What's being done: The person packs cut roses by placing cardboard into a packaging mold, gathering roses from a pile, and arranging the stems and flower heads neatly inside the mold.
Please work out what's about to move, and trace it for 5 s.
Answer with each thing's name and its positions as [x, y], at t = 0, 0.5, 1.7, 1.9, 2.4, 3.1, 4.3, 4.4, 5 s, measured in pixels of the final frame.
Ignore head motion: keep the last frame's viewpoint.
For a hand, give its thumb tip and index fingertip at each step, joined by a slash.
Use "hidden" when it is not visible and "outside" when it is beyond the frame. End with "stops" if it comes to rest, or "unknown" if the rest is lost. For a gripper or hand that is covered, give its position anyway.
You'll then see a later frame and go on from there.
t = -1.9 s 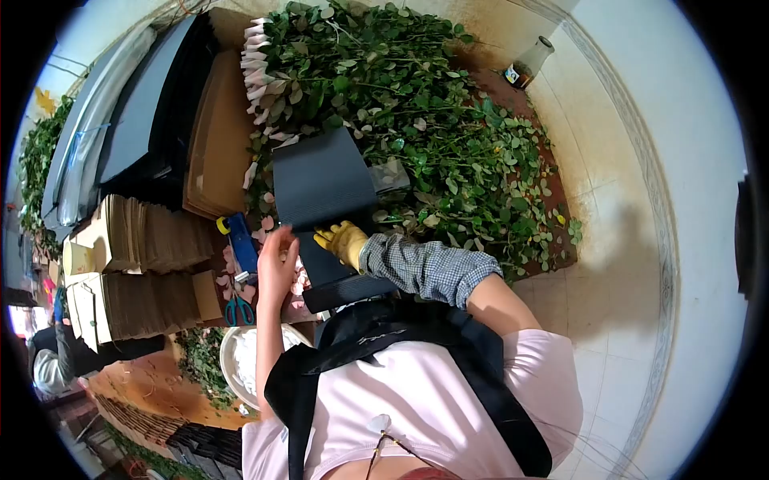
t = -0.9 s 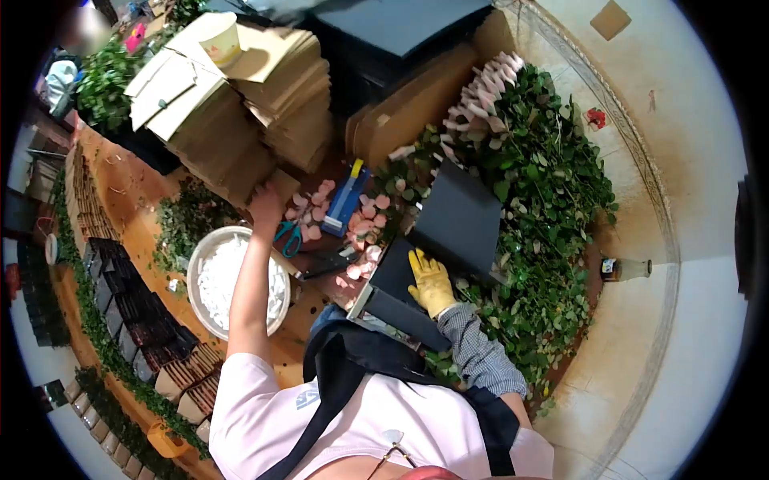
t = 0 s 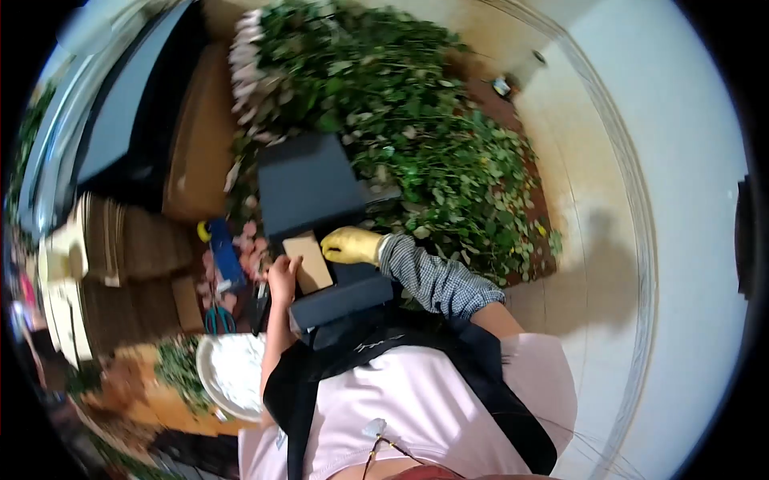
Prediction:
pink long-stemmed rose: hidden hidden [340, 77] [365, 110] [421, 262] [402, 268] stops
pink long-stemmed rose: hidden hidden hidden hidden hidden hidden [364, 124] [361, 122] [386, 77]
left hand: [300, 258]/[292, 266] [317, 269]/[307, 269] [324, 277]/[311, 273] [323, 277]/[310, 270] [310, 261]/[315, 270] [323, 287]/[320, 275] [320, 284]/[319, 275] [313, 286]/[312, 278] [318, 282]/[318, 274]
right hand: [330, 260]/[323, 250] [320, 255]/[312, 244] [341, 89]/[326, 71] [372, 103]/[352, 100] [412, 262]/[413, 266] [416, 145]/[409, 126] [360, 136]/[356, 125] [345, 137]/[341, 123] [392, 78]/[393, 71]

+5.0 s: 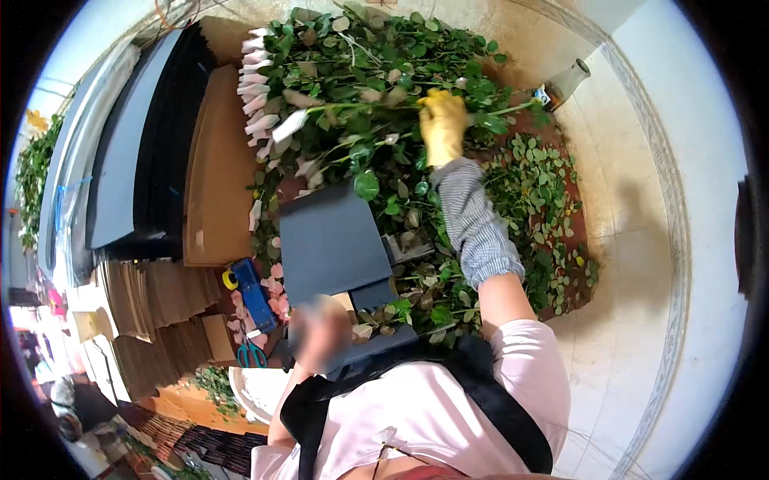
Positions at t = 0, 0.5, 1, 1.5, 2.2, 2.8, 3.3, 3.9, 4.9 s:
pink long-stemmed rose: [415, 108] [427, 115] [425, 302] [417, 302] stops
pink long-stemmed rose: hidden hidden hidden hidden hidden hidden [363, 88] [372, 117] [419, 289]
right hand: [421, 110]/[422, 101] [441, 116]/[433, 101] [442, 297]/[437, 291] [426, 307]/[419, 277] [324, 294]/[305, 272] [414, 130]/[412, 120] [357, 91]/[350, 83] [361, 114]/[361, 107] [440, 293]/[429, 284]

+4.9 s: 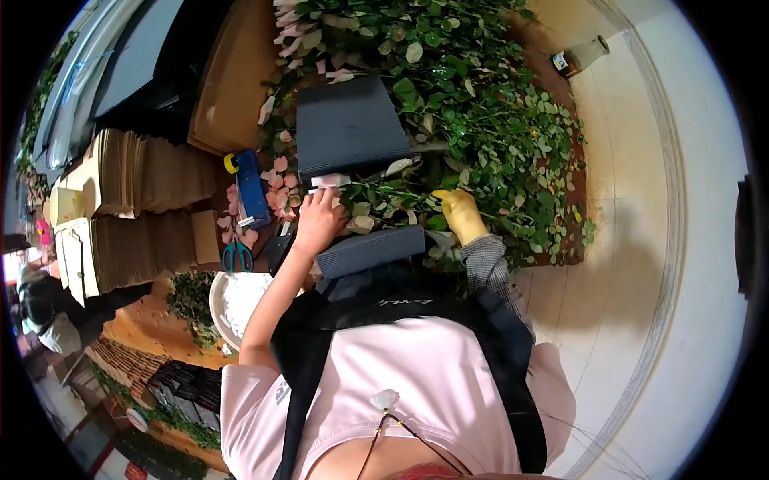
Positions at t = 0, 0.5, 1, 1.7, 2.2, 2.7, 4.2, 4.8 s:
pink long-stemmed rose: hidden hidden hidden [414, 6] [406, 18] [436, 78] [420, 203] [426, 200]
left hand: [341, 220]/[339, 210] [342, 219]/[343, 207] [342, 221]/[342, 200] [342, 219]/[337, 191] [342, 217]/[338, 195] [344, 218]/[335, 194] [332, 231]/[317, 234] [326, 213]/[314, 223]
right hand: [446, 201]/[436, 191] [438, 194]/[438, 180] [431, 208]/[427, 196] [400, 50]/[391, 31] [401, 15]/[399, 15] [441, 82]/[435, 81] [364, 227]/[363, 223] [360, 215]/[365, 213]

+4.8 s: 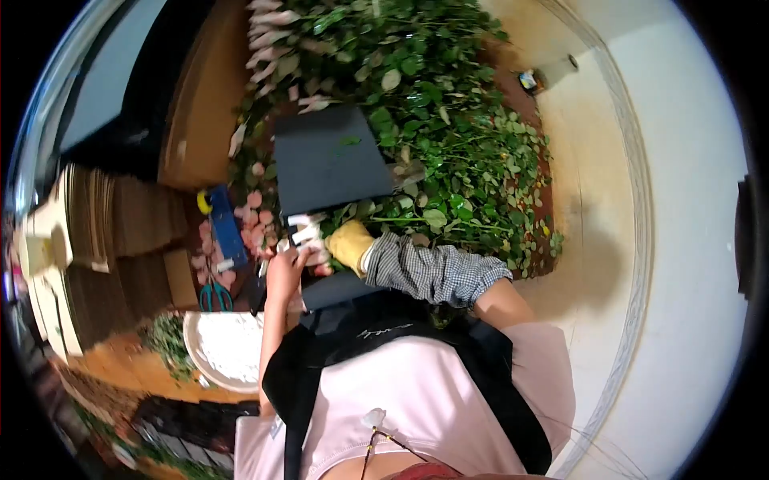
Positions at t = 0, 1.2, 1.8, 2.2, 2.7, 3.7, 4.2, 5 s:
bunch of white foam bud nets: [306, 236] [306, 229] [296, 228] [202, 370] hidden hidden hidden hidden
left hand: [306, 252]/[294, 261] [307, 237]/[295, 237] [296, 226]/[295, 232] [210, 344]/[197, 349] [297, 258]/[307, 264] [299, 255]/[308, 255] [290, 250]/[300, 252] [308, 252]/[305, 243]
right hand: [340, 251]/[344, 248] [334, 227]/[337, 223] [335, 218]/[344, 220] [341, 238]/[331, 224] [338, 262]/[339, 250] [330, 259]/[339, 249] [339, 267]/[336, 260] [333, 268]/[339, 262]

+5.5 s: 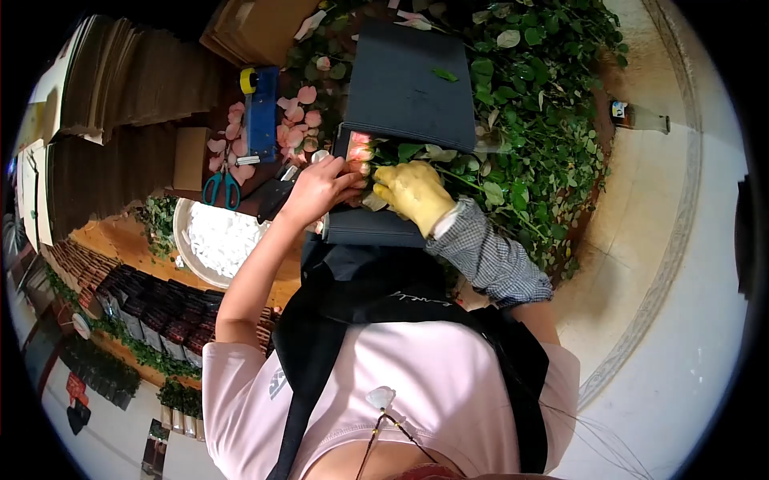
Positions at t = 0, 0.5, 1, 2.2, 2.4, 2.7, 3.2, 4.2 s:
left hand: [353, 188]/[356, 177] [352, 192]/[353, 187] [305, 184]/[299, 194] [338, 181]/[339, 169] [342, 182]/[340, 173] [359, 184]/[341, 175] [357, 187]/[358, 168] [351, 178]/[357, 163]
right hand: [377, 191]/[381, 184] [372, 183]/[380, 180] [372, 186]/[373, 180] [380, 186]/[371, 160] [379, 187]/[371, 160] [376, 183]/[372, 161] [373, 177]/[375, 161] [378, 177]/[377, 156]

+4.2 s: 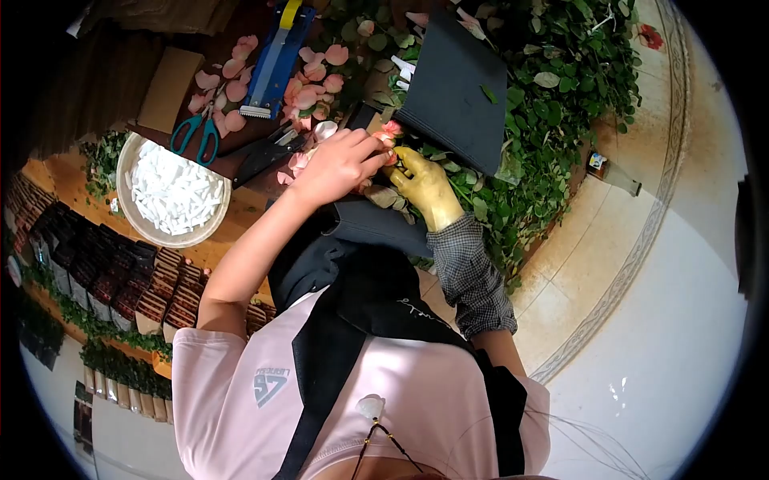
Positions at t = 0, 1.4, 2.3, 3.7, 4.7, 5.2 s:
pink long-stemmed rose: [459, 194] [455, 193] [479, 224] [525, 191] [551, 219] [573, 244]
pink long-stemmed rose: hidden hidden hidden hidden [567, 215] [529, 251]
white foam bud net: hidden hidden hidden hidden [478, 145] [540, 297]
left hand: [371, 167]/[384, 153] [376, 184]/[386, 169] [367, 180]/[387, 165] [364, 186]/[396, 166] [453, 188]/[476, 124] [520, 285]/[565, 292]
right hand: [389, 170]/[394, 147] [443, 228]/[447, 215] [457, 228]/[471, 212] [517, 164]/[519, 154] [566, 215]/[568, 205] [513, 246]/[520, 232]

